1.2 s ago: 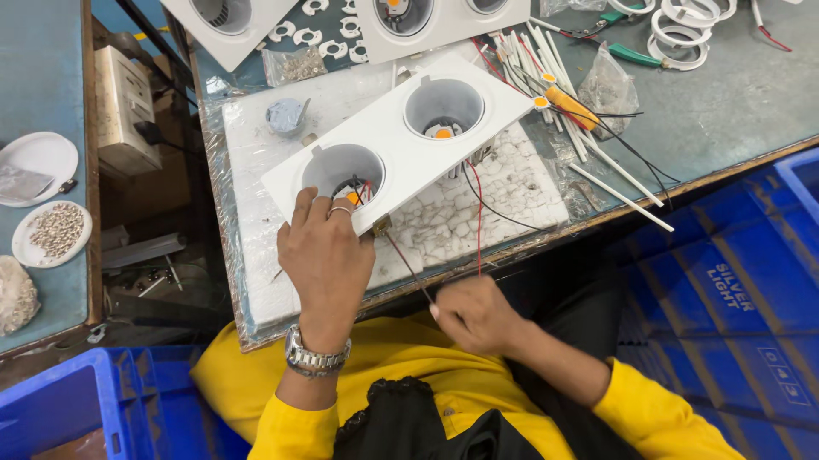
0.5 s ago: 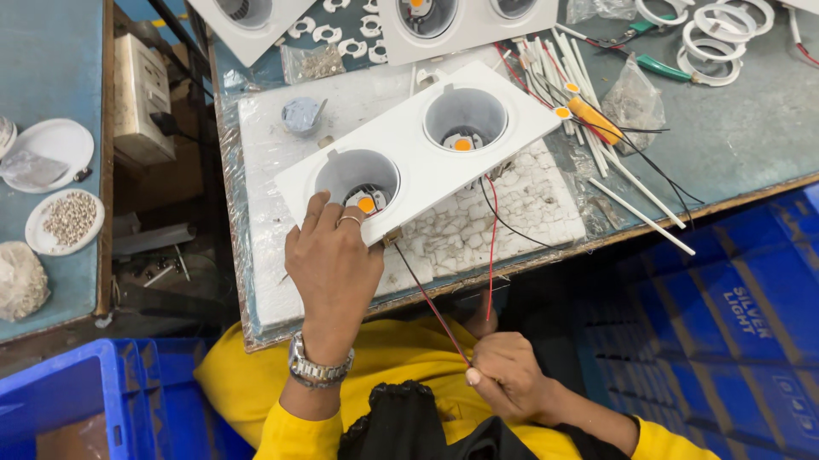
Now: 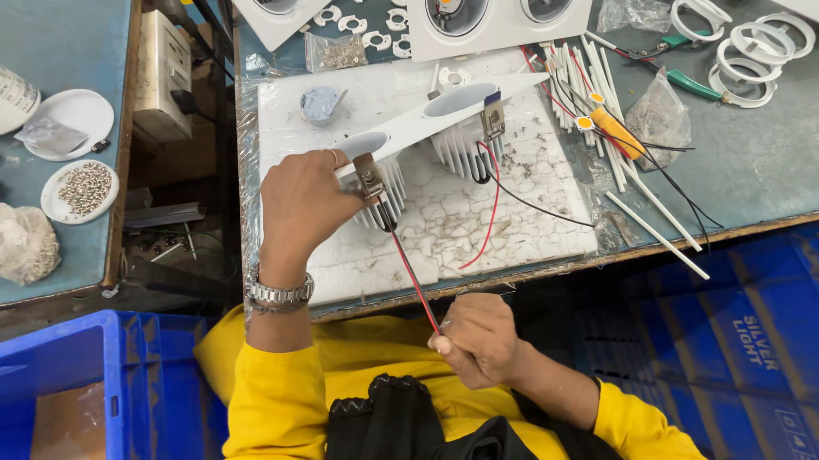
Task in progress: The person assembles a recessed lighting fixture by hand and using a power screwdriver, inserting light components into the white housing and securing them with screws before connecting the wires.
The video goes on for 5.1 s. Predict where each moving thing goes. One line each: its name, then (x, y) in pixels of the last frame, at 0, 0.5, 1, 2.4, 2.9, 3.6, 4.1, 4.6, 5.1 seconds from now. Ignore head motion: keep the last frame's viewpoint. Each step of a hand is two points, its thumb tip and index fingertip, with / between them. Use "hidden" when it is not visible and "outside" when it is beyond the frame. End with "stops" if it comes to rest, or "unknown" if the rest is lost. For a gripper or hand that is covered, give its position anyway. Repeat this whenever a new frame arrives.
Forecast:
white twin-lamp recessed light fixture: (416, 130) (416, 137) (459, 183) (463, 181) (460, 188) (437, 159) (422, 156) stops
red and black wire pair: (415, 281) (415, 285) (432, 303) (414, 295) (434, 296) (419, 253) (422, 271) (430, 273) (431, 269)
left hand: (370, 198)/(358, 167) (369, 199)/(358, 171) (368, 249)/(376, 234) (372, 248)/(379, 234) (375, 258)/(380, 242) (368, 211)/(362, 181) (416, 251)/(428, 256) (425, 260)/(434, 260) (430, 257)/(434, 259)
right hand: (436, 339)/(445, 344) (445, 349)/(451, 351) (466, 375)/(449, 356) (421, 314)/(416, 304) (421, 273)/(415, 268) (426, 263)/(410, 259) (440, 336)/(441, 342) (618, 49)/(617, 51) (603, 78)/(625, 74)

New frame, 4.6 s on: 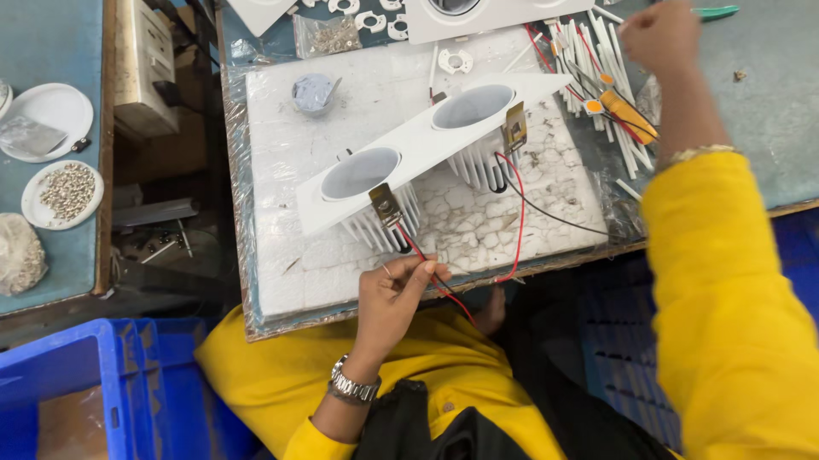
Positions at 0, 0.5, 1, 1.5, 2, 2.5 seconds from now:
red and black wire pair: (435, 277) (436, 273) (439, 309) (394, 294) (400, 299) (409, 292)
left hand: (429, 265)/(439, 264) (435, 262)/(439, 263) (456, 333)/(465, 340) (404, 301)/(397, 296) (419, 312)/(414, 305) (442, 315)/(438, 305)
right hand: (625, 28)/(623, 30) (608, 59)/(631, 54) (645, 214)/(636, 220) (469, 314)/(466, 298) stops

